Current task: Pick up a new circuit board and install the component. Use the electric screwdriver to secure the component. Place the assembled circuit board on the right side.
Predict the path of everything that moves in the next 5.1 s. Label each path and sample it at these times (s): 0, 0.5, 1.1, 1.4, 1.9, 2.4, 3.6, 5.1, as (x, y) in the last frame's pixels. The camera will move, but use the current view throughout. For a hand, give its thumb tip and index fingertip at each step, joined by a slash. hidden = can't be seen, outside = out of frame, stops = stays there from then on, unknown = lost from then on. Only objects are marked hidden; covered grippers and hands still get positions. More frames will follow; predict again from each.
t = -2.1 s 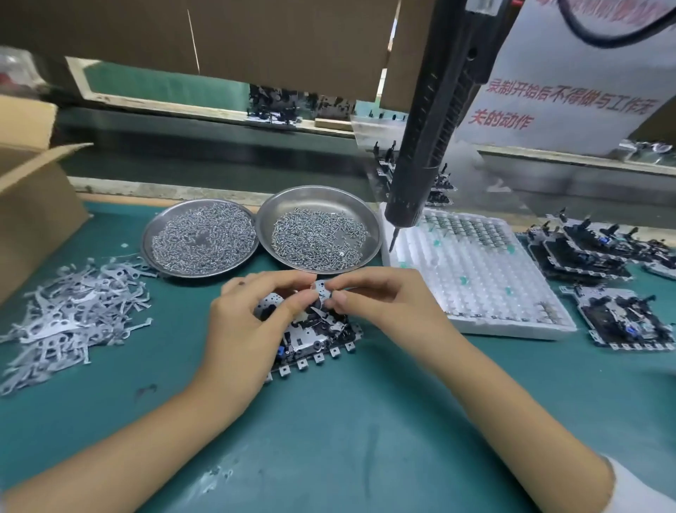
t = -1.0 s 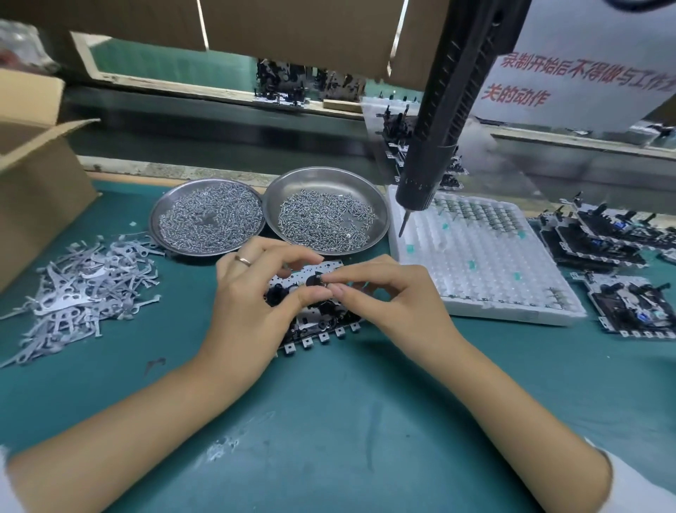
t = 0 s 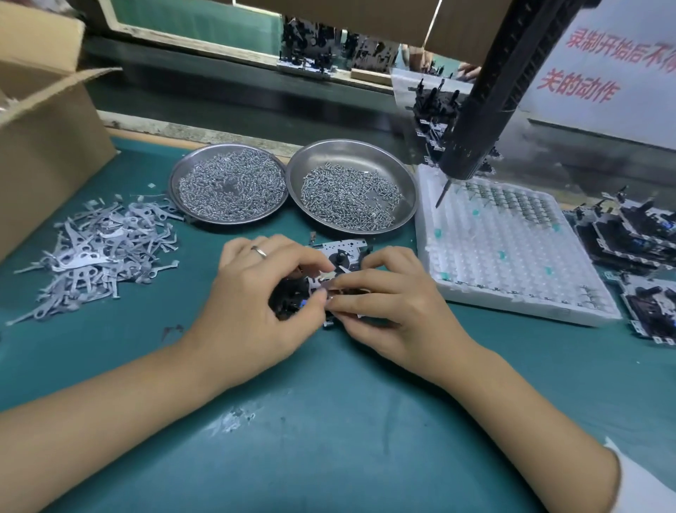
black electric screwdriver: (501, 79) (501, 79) (520, 19) (474, 49) (438, 100) (437, 106) (466, 97) outside
black and silver circuit board: (320, 283) (320, 285) (333, 282) (332, 280) (321, 285) (320, 286) (325, 284) (553, 327)
small silver and green component: (325, 296) (326, 299) (336, 301) (339, 298) (333, 301) (332, 301) (333, 302) hidden
left hand: (330, 288)/(332, 271) (340, 311)/(339, 278) (340, 316)/(346, 296) (341, 315)/(346, 295) (338, 315)/(336, 299) (338, 313)/(337, 298) (335, 313)/(341, 293) (274, 223)/(299, 209)
right hand: (333, 304)/(323, 297) (340, 303)/(327, 295) (448, 44)/outside (401, 69)/(435, 69) (366, 130)/(390, 139) (363, 134)/(387, 142) (395, 114)/(419, 122) (461, 345)/(499, 221)

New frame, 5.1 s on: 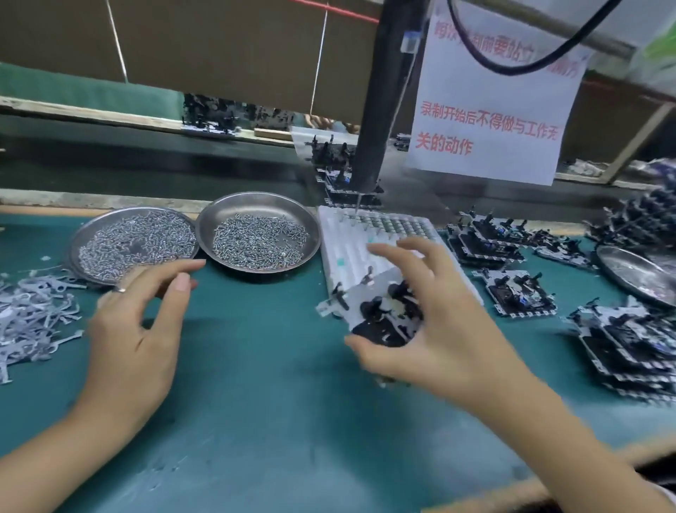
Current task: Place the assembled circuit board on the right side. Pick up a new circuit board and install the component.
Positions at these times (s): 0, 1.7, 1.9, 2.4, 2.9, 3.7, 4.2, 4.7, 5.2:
black and silver circuit board: (386, 315) (509, 284) stops
black and silver circuit board: hidden hidden hidden hidden (353, 141) (241, 335) (236, 325) (233, 328) (239, 325)
flat gray metal lever: hidden hidden hidden hidden hidden hidden hidden (217, 307) (248, 317)
left hand: (179, 275)/(203, 259) (291, 198)/(291, 180) (338, 179)/(335, 171) unknown
right hand: (349, 347)/(361, 247) (309, 282)/(306, 248) (309, 283)/(304, 242) (318, 276)/(312, 241) (314, 282)/(315, 239) (252, 369)/(244, 327) (255, 354)/(244, 315) (272, 297)/(254, 282) (256, 314)/(247, 307)

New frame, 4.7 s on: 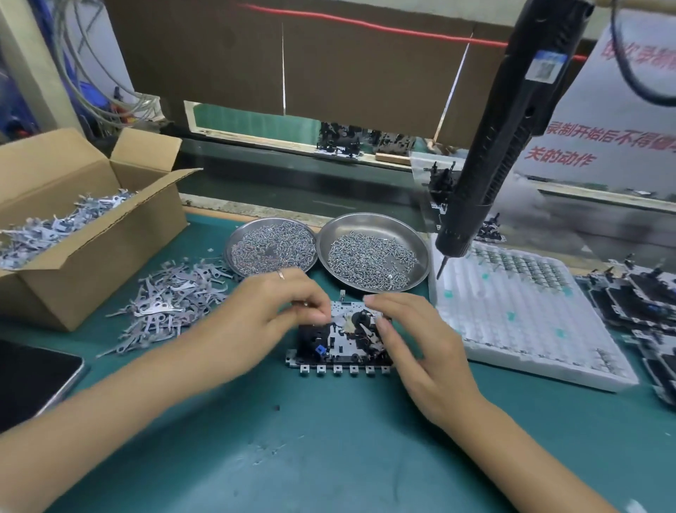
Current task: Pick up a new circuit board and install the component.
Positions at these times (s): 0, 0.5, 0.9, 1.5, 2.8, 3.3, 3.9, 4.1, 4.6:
flat gray metal lever: (330, 316) (352, 331) (346, 343) stops
left hand: (323, 316)/(327, 326) (349, 337)/(357, 330) (340, 344)/(349, 333) (344, 344)/(349, 331) (346, 345)/(353, 322) (346, 349)/(358, 316) (351, 354)/(359, 319) (314, 271)/(318, 262) (282, 262)/(283, 262)
right hand: (380, 318)/(364, 299) (360, 330)/(352, 321) (359, 341)/(350, 332) (357, 352)/(348, 338) (361, 350)/(362, 352) (370, 336)/(365, 339) (374, 329)/(368, 335) (377, 324)/(369, 332) (377, 323)/(369, 332)

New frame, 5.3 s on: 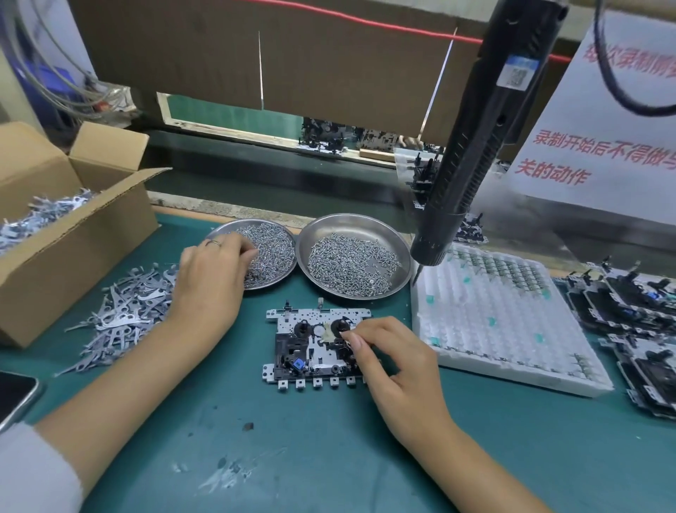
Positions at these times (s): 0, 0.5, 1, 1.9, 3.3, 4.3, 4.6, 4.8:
left hand: (250, 248)/(245, 251) (261, 256)/(270, 244) (302, 277)/(302, 260) (334, 310)/(332, 284) (339, 321)/(337, 293) (332, 313)/(345, 297) (329, 301)/(334, 289) (328, 302)/(332, 287)
right hand: (353, 336)/(342, 342) (354, 282)/(363, 271) (358, 265)/(355, 260) (345, 305)/(338, 291) (344, 318)/(342, 308) (411, 306)/(406, 304) (548, 289)/(527, 266) (548, 291)/(521, 255)

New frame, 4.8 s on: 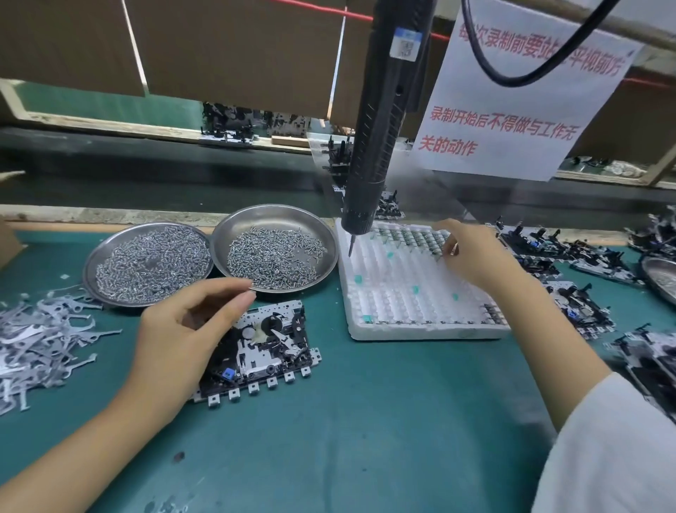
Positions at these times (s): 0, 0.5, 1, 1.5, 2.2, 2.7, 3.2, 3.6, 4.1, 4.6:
small silver and green component: hidden hidden hidden (409, 270) (276, 313) (278, 313) (280, 314) (271, 321) (252, 344) (253, 360)
left hand: (251, 300)/(252, 283) (255, 307)/(258, 288) (255, 308)/(259, 288) (260, 310)/(264, 289) (268, 318)/(271, 299) (271, 318)/(275, 302) (276, 320)/(279, 306) (274, 324)/(270, 289) (246, 359)/(250, 320) (222, 328)/(235, 320)
right hand: (458, 254)/(433, 224) (467, 249)/(438, 223) (462, 245)/(432, 225) (408, 272)/(403, 267) (281, 327)/(283, 304) (285, 322)/(280, 301) (281, 320)/(275, 299) (277, 326)/(267, 310) (263, 355)/(256, 342) (260, 366)/(254, 361)

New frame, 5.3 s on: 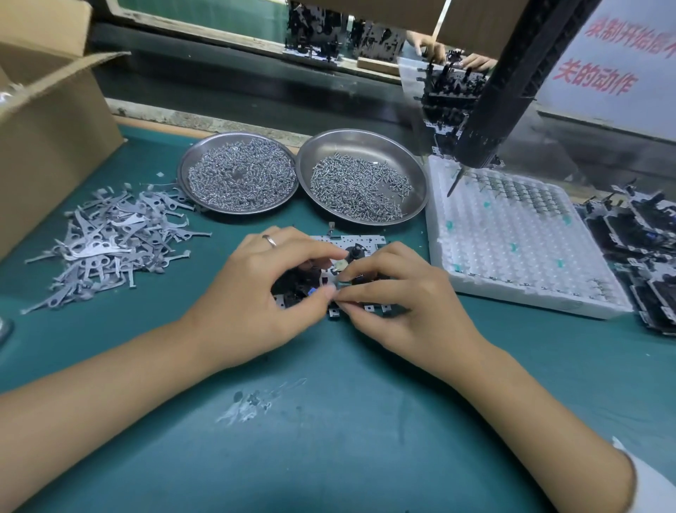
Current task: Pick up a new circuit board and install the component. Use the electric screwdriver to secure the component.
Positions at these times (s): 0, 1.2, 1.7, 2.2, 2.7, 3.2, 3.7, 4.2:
black electric screwdriver: (523, 76) (533, 30) (483, 99) (477, 104) (461, 110) (469, 110) (519, 61) (519, 61)
black and silver circuit board: (332, 277) (344, 275) (335, 275) (335, 275) (334, 275) (340, 276) (332, 277) (330, 305)
left hand: (338, 285)/(348, 255) (349, 304)/(357, 280) (347, 304)/(348, 282) (346, 304)/(347, 282) (345, 304)/(345, 285) (346, 305)/(354, 282) (284, 208)/(303, 192) (253, 199)/(283, 186)
right hand: (342, 299)/(332, 291) outside (416, 110)/(418, 132) (410, 108)/(416, 130) (398, 113)/(408, 138) (412, 111)/(423, 134) (354, 239)/(394, 201) (290, 328)/(321, 217)

